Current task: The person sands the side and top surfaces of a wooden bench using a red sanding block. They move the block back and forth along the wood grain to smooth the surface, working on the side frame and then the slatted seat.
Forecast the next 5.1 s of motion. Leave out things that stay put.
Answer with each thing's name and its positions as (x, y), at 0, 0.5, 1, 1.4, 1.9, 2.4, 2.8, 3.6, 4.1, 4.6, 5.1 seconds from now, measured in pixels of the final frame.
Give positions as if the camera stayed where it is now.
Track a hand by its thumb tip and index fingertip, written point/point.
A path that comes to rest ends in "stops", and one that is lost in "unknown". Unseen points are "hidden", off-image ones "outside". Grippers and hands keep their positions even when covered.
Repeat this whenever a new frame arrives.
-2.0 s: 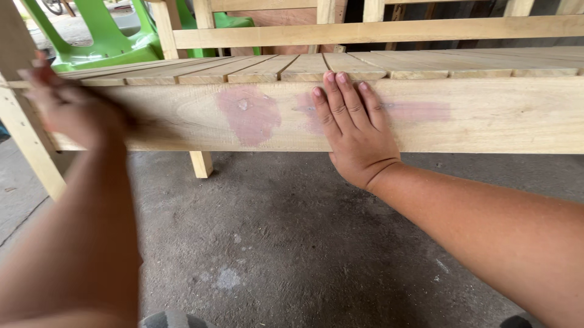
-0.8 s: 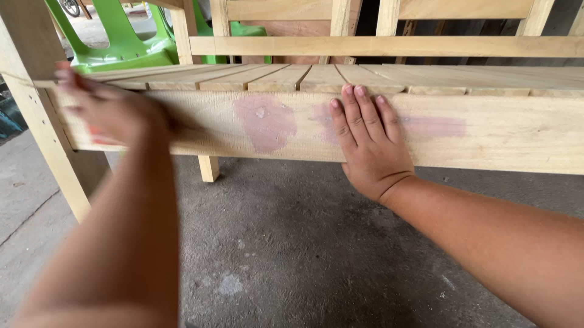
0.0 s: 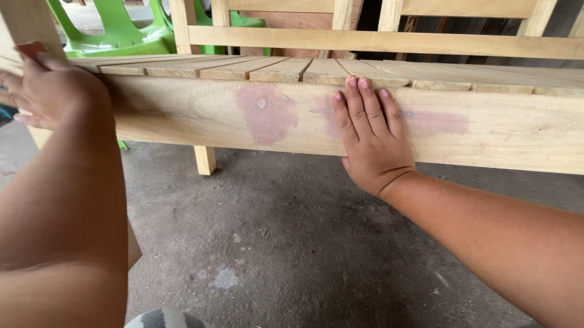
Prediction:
red sandpaper sheet: (31, 51) (46, 59) (90, 52) (181, 56) (297, 63) (144, 56) (255, 62) (337, 69) (128, 81) (133, 63) (247, 82)
left hand: (43, 61)/(45, 60) (45, 59)/(60, 67) (81, 51)/(100, 71) (185, 61)/(196, 70) (277, 73)/(280, 82) (139, 56)/(150, 66) (249, 65)/(261, 64) (329, 76)/(321, 95) (164, 67)/(163, 43) (148, 72)/(149, 47) (273, 102)/(279, 69)

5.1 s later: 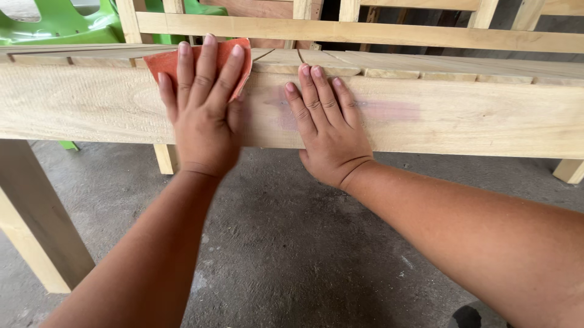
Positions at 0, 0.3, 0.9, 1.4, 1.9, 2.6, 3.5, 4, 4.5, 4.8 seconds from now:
red sandpaper sheet: (199, 69) outside (92, 55) (13, 131) (24, 95) (47, 74) (145, 77) (353, 85) (238, 65) (340, 73)
left hand: (230, 90)/(233, 55) outside (97, 42)/(48, 31) (14, 119)/(17, 117) outside (56, 44)/(51, 16) (206, 66)/(208, 42) (359, 91)/(381, 50) (258, 74)/(260, 17) (353, 79)/(360, 30)
right hand: (305, 139)/(292, 81) (303, 136)/(290, 80) (306, 139)/(292, 81) (306, 134)/(291, 79) (307, 136)/(295, 79) (300, 145)/(295, 81) (308, 138)/(374, 65) (316, 144)/(395, 64) stops

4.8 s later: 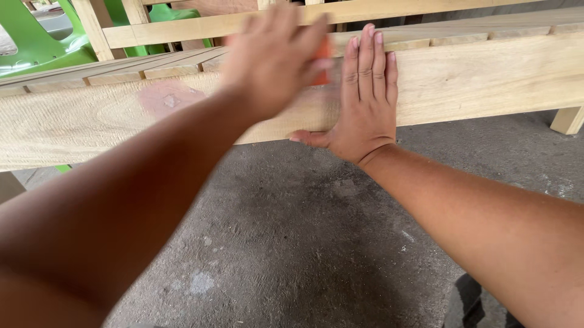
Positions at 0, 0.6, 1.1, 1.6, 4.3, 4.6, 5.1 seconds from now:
red sandpaper sheet: (306, 59) (241, 70) (167, 76) (276, 68) hidden hidden hidden
left hand: (320, 64)/(319, 12) (252, 76)/(244, 28) (187, 77)/(172, 41) (276, 79)/(271, 32) unknown

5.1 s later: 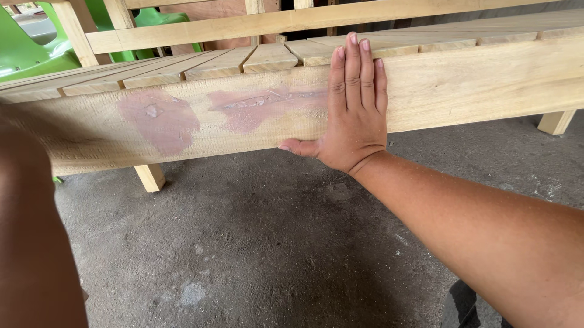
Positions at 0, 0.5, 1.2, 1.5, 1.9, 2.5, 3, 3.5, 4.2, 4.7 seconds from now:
red sandpaper sheet: hidden hidden (41, 74) (44, 74) (45, 74) (196, 88) (119, 80) outside outside outside
left hand: (4, 82)/(29, 99) (23, 90)/(47, 109) (55, 97)/(77, 112) (57, 99)/(76, 108) (58, 96)/(77, 107) (235, 74)/(232, 49) (154, 68)/(160, 67) outside/(9, 85) outside outside

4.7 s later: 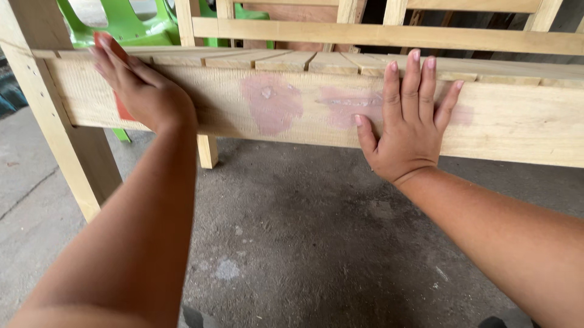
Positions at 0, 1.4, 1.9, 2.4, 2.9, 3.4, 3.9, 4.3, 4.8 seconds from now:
red sandpaper sheet: (116, 75) (162, 114) (155, 112) (103, 104) (128, 104) (220, 112) (171, 118) (75, 104) (121, 99)
left hand: (120, 64)/(92, 43) (171, 103)/(143, 85) (166, 94)/(147, 73) (129, 106)/(108, 83) (123, 96)/(124, 72) (231, 116)/(223, 87) (171, 107)/(155, 84) (87, 92)/(60, 87) (132, 94)/(114, 72)

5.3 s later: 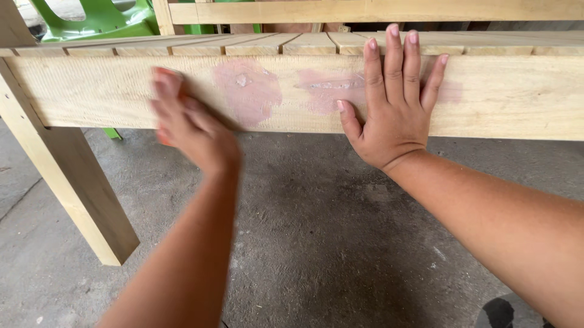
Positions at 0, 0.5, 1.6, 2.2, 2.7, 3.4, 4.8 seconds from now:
red sandpaper sheet: (168, 102) (147, 104) (51, 104) (43, 101) (239, 99) (237, 99) (114, 92)
left hand: (173, 98)/(149, 76) (162, 99)/(131, 73) (51, 76)/(22, 71) (55, 84)/(25, 73) (254, 105)/(251, 73) (261, 96)/(250, 70) (137, 95)/(135, 75)

